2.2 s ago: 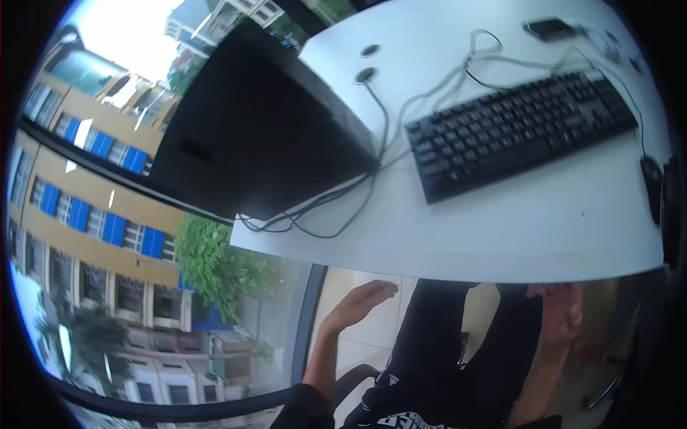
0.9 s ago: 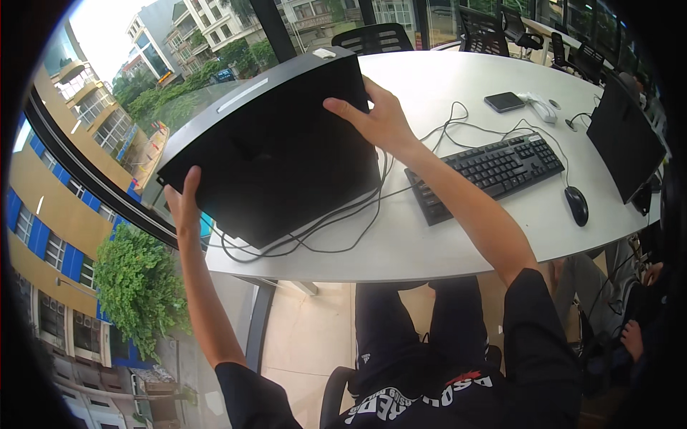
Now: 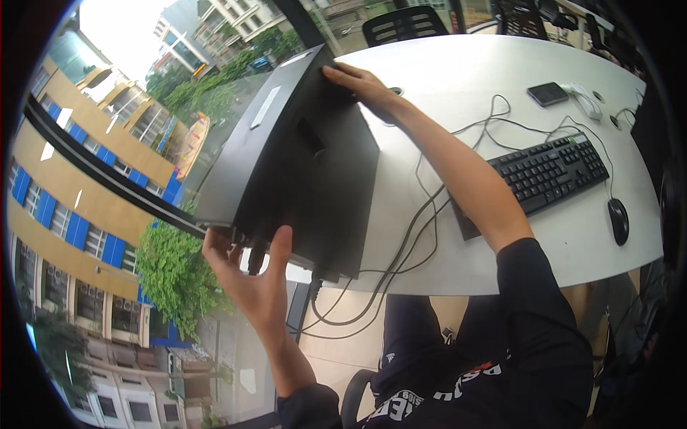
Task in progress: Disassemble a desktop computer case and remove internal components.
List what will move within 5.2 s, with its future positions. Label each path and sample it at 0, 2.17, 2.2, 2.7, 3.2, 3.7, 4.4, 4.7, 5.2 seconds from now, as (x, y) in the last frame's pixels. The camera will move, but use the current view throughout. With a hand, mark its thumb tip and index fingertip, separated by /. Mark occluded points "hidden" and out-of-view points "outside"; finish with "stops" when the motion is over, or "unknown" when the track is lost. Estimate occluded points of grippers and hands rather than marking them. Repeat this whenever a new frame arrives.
black desktop computer case: (290, 166) (322, 188) (318, 190) (325, 208) stops
computer case side panel: (317, 177) hidden hidden (369, 194) (369, 194) (369, 194) (369, 194) hidden hidden
thick black power cable: (392, 268) (392, 268) (392, 268) (392, 268) (411, 304) (414, 304) (408, 300) (405, 303) (402, 304)
left hand: (279, 228)/(219, 218) (359, 237)/(338, 213) (355, 237)/(338, 214) (318, 267)/(326, 266) (343, 263)/(365, 273) (346, 264)/(363, 281) (351, 262)/(372, 284) (352, 266)/(369, 290) (354, 258)/(373, 283)
right hand: (325, 72)/(335, 67) (383, 257)/(380, 170) (382, 257)/(379, 170) (416, 256)/(407, 206) (427, 248)/(429, 247) (442, 231)/(440, 232) (442, 231)/(443, 232) (440, 239)/(445, 241) (388, 261)/(386, 201)

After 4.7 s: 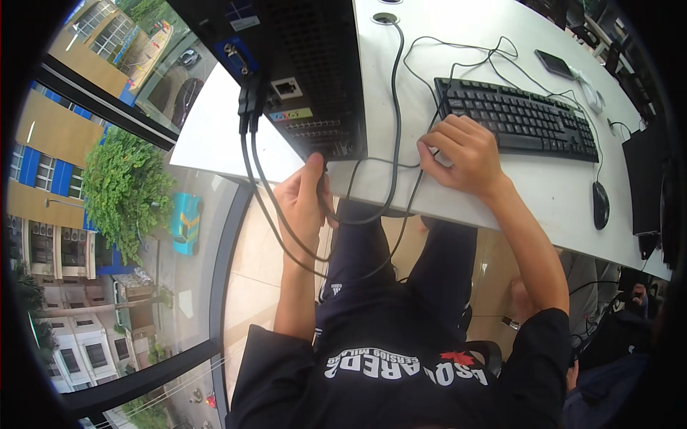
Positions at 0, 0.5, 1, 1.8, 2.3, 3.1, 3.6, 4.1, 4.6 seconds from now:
black desktop computer case: (295, 64) (295, 64) (284, 67) (283, 68) (290, 82) (282, 88) (286, 94) (309, 97) (305, 39)
computer case side panel: hidden hidden hidden (364, 88) (344, 82) hidden hidden hidden (360, 15)
thick black power cable: (383, 208) (375, 209) (377, 208) (386, 203) (375, 208) (372, 204) (367, 206) (385, 232) (390, 246)
left hand: (310, 154)/(327, 191) (315, 143)/(334, 182) (310, 157)/(318, 199) (306, 155)/(316, 191) (285, 158)/(298, 184) (306, 158)/(323, 200) (305, 163)/(317, 204) (309, 210)/(343, 226) (347, 236)/(354, 233)
right hand: (425, 143)/(432, 147) (363, 151)/(380, 67) (339, 155)/(367, 59) (349, 153)/(381, 43) (328, 154)/(370, 44) (345, 156)/(369, 46) (348, 162)/(371, 49) (353, 146)/(378, 66) (414, 193)/(402, 170)

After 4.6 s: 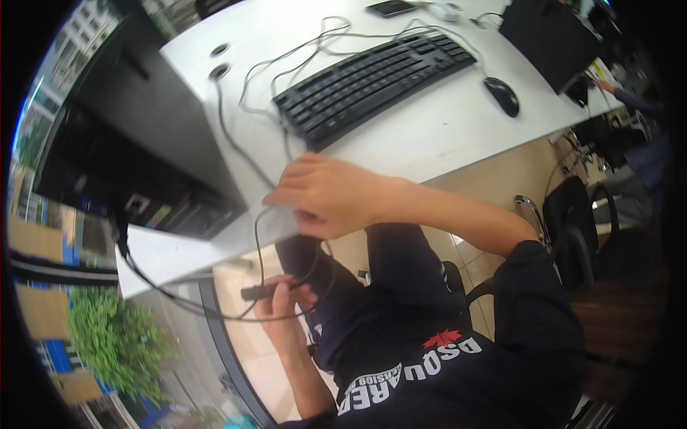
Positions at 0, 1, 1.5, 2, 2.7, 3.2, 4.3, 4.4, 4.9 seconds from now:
thick black power cable: (306, 273) (273, 183) (233, 190) stops
pair of thin black USB cables: (204, 311) (204, 311) (204, 311) (243, 308) (284, 319) (259, 287) (434, 125) (439, 121) (437, 130)
left hand: (276, 283)/(283, 277) (288, 217)/(270, 193) (152, 290)/(180, 277) (125, 251)/(167, 270) (140, 255)/(184, 255) (214, 315)/(267, 327) (218, 186)/(130, 221) (207, 170)/(108, 231) (209, 156)/(115, 200)
right hand: (300, 216)/(277, 204) (298, 192)/(275, 175) (310, 150)/(290, 132) (383, 147)/(375, 136) (388, 137)/(382, 132) (390, 141)/(384, 136) (424, 42)/(419, 41) (420, 46)/(427, 39) (311, 215)/(266, 197)

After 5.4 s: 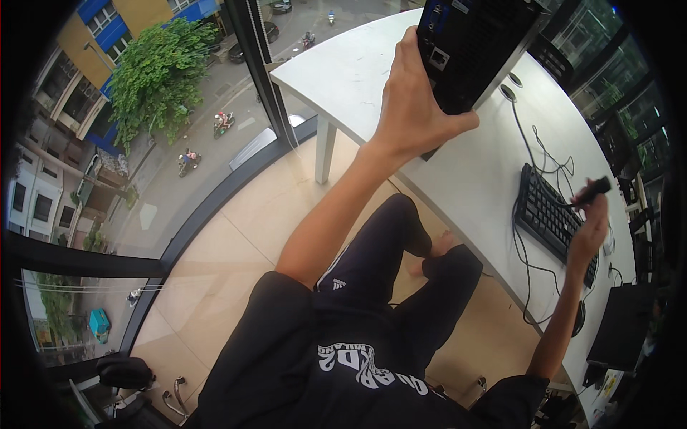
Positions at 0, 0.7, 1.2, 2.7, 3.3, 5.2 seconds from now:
black desktop computer case: (472, 59) (450, 44) (444, 47) (448, 40) (463, 33) (457, 41)
computer case side panel: (515, 54) (486, 53) (465, 56) (442, 56) (445, 41) (501, 165)
thick black power cable: (542, 177) (555, 162) hidden (531, 124) stops
left hand: (462, 106)/(419, 26) (432, 78)/(392, 7) (435, 79)/(385, 14) (414, 73)/(355, 15) (392, 70)/(342, 20) (411, 64)/(365, 23)
right hand: (595, 199)/(586, 183) (605, 221)/(606, 215) (492, 12)/(498, 4) (464, 24)/(514, 23) (461, 29)/(502, 24) (547, 213)/(535, 197)

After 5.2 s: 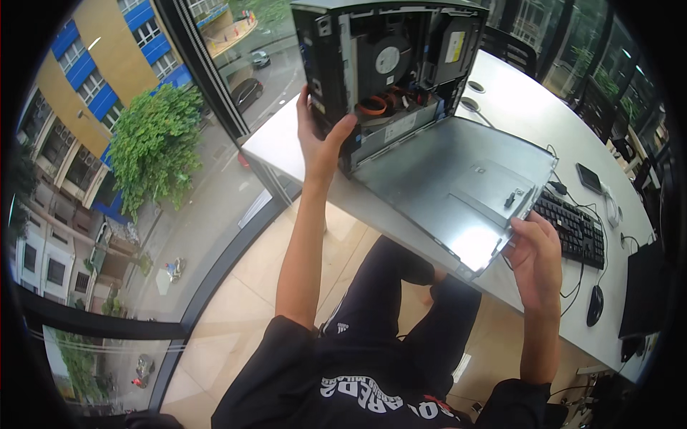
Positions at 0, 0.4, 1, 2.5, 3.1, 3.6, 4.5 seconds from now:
black desktop computer case: (386, 80) (380, 80) (378, 75) (380, 64) (378, 66) (370, 67) (369, 70)
computer case side panel: (456, 188) (449, 193) (457, 194) (538, 214) (539, 220) (533, 213) (531, 217)
left hand: (352, 117)/(308, 86) (352, 115)/(308, 84) (337, 114)/(301, 84) (311, 111)/(280, 93) (302, 106)/(279, 92) (300, 106)/(274, 94) (296, 107)/(271, 96)
right hand: (516, 219)/(502, 207) (515, 231)/(505, 214) (500, 242)/(493, 221) (559, 267)/(541, 253) (543, 277)/(555, 270) (527, 280)/(540, 258) (522, 285)/(541, 260)

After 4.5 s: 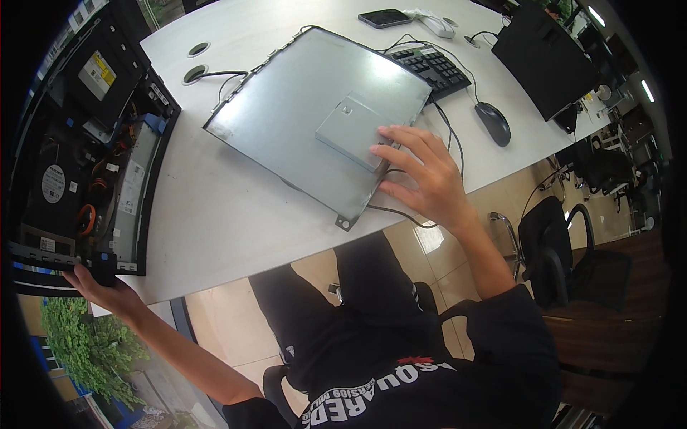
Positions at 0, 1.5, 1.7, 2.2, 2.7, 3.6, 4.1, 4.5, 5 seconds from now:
black desktop computer case: (91, 156) (66, 161) (65, 160) (76, 154) (79, 161) (78, 165) (83, 159) (80, 163) (76, 158)
computer case side panel: (322, 120) (317, 133) stops
orange SATA cable: (87, 220) (87, 220) (87, 214) (81, 221) (74, 218) (71, 239) (79, 238) (80, 253) (88, 263)
left hand: (75, 264)/(67, 262) (107, 231)/(69, 242) (109, 235)/(65, 241) (92, 236)/(76, 227) (88, 236)/(74, 224) (79, 241)/(74, 235) (84, 237)/(72, 230) (84, 253)/(85, 234) (97, 297)/(94, 282)
right hand: (386, 185)/(378, 149) (96, 202)/(94, 182) (107, 229)/(92, 212) (87, 231)/(93, 221) (90, 236)/(85, 227) (83, 259)/(88, 246) (87, 238)/(98, 218) (97, 284)/(97, 274) (109, 287)/(114, 281)

